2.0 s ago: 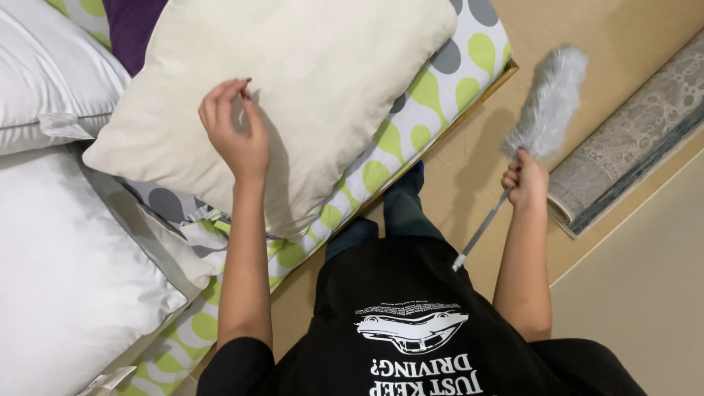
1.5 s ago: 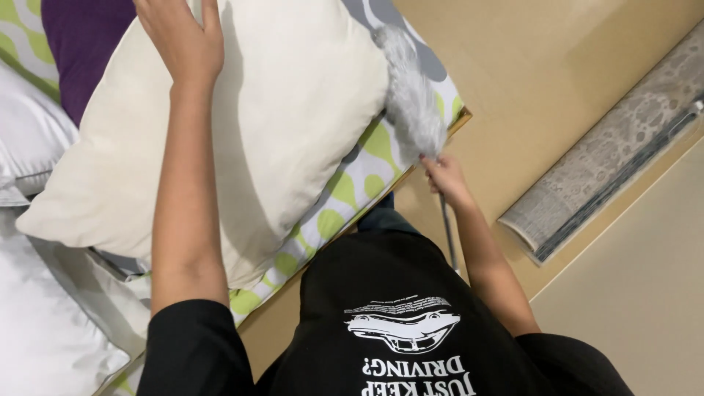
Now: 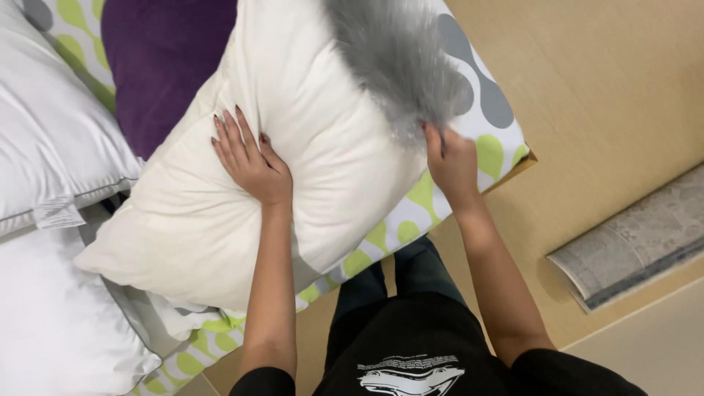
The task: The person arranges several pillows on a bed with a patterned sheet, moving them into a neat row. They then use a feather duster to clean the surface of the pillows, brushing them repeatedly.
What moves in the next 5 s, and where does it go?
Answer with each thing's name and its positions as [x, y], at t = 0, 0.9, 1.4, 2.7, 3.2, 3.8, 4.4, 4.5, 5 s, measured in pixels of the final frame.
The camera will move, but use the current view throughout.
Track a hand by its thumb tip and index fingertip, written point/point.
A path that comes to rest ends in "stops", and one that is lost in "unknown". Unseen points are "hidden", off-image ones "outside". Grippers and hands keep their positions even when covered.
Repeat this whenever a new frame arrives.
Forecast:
gray feather duster: [403, 72] [466, 188] [360, 237] [278, 299] [315, 212] [357, 189] [196, 236] [186, 321] [199, 301]
left hand: [256, 136]/[238, 113] [246, 90]/[233, 67] [207, 97]/[195, 73] [154, 233]/[132, 217] [154, 233]/[135, 215] [175, 281]/[151, 262] [219, 345]/[218, 335] [228, 337]/[229, 328] [234, 329]/[236, 322]
right hand: [428, 130]/[430, 140] [459, 241]/[460, 246] [415, 280]/[417, 278] [342, 322]/[344, 322] [342, 293]/[345, 291] [346, 249]/[352, 248] [233, 299]/[243, 297] [230, 339]/[239, 334] [263, 334]/[270, 329]

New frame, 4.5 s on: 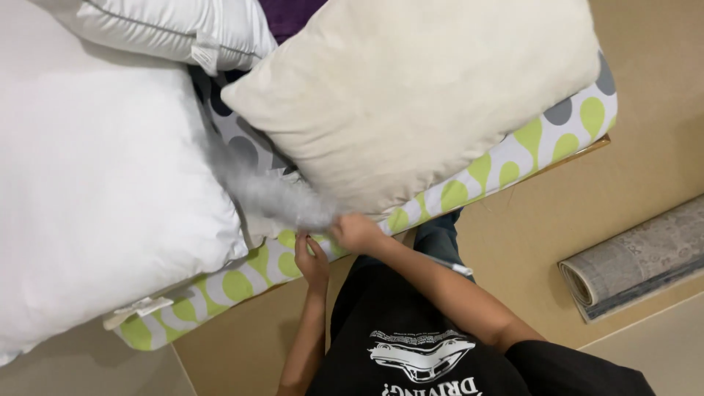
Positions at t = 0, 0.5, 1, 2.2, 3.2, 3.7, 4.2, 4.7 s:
gray feather duster: [288, 200] [311, 179] [414, 124] [457, 90] [604, 125] [550, 202] [622, 174] [438, 89]
cream pillow: [418, 77] [418, 77] [418, 77] [433, 65] [426, 85] [414, 91] [433, 62] [428, 12]
left hand: [311, 238]/[312, 231] [311, 237]/[313, 231] [351, 239]/[327, 242] [356, 243]/[349, 217] [455, 234]/[455, 211] [398, 194]/[418, 171] [412, 155]/[429, 132] [328, 88]/[331, 70]
right hand: [333, 228]/[338, 228] [374, 225]/[377, 224] [441, 189]/[450, 190] [556, 122]/[556, 136] [588, 181]/[578, 193] [533, 247]/[523, 258] [572, 238]/[559, 240] [464, 175]/[466, 173]

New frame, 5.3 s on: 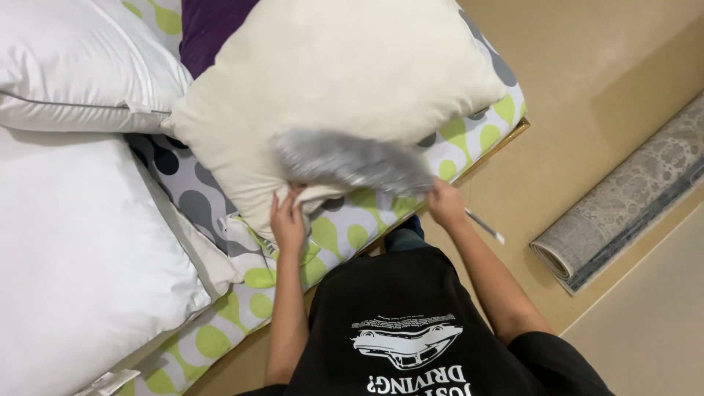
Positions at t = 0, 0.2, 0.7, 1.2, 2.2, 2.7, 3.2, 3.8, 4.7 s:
gray feather duster: [368, 166] [490, 138] [527, 34] outside outside [381, 89] [516, 140] [393, 143] [500, 138]
cream pillow: [336, 93] [321, 109] [326, 103] [326, 116] [324, 71] [342, 136] [315, 125] [324, 128] [344, 128]
left hand: [295, 201]/[292, 189] [308, 210]/[313, 198] [182, 156]/[167, 157] [196, 161]/[196, 161] [209, 241]/[209, 203] [325, 239]/[322, 236] [219, 220]/[240, 219] [239, 220]/[252, 230] [294, 141]/[261, 130]
right hand: [429, 190]/[430, 181] [499, 189]/[495, 204] [520, 85]/[507, 93] outside [476, 48]/[476, 43] [410, 161]/[415, 170] [497, 185]/[497, 208] [447, 199]/[447, 209] [487, 181]/[488, 190]

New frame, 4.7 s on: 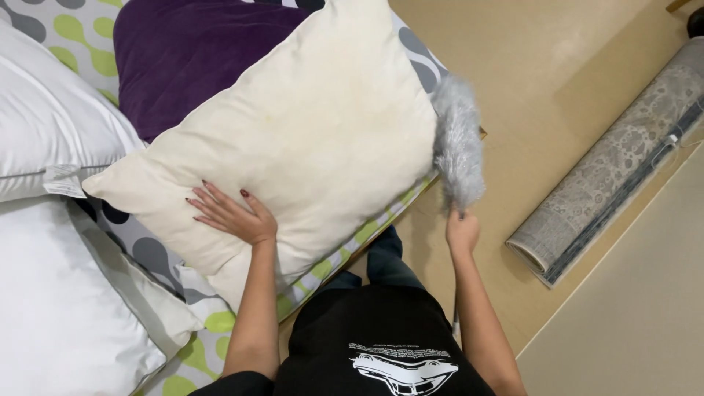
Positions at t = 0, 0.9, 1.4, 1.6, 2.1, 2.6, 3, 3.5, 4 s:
gray feather duster: [460, 160] [426, 59] [267, 222] [243, 225] [234, 348] [227, 183] [170, 282] [200, 330] [191, 289]
left hand: [243, 190]/[204, 183] [243, 195]/[208, 186] [249, 209]/[215, 202] [250, 221]/[213, 220] [271, 325]/[245, 330] [258, 344]/[228, 344] [260, 344]/[234, 340] [248, 318]/[219, 327] [237, 333]/[236, 334]
right hand: [450, 204]/[453, 212] [431, 122]/[438, 132] [344, 242]/[348, 237] [338, 229]/[334, 222] [286, 322]/[293, 313] [276, 224]/[287, 226] [243, 295]/[260, 301] [272, 348]/[273, 352] [246, 314]/[257, 314]

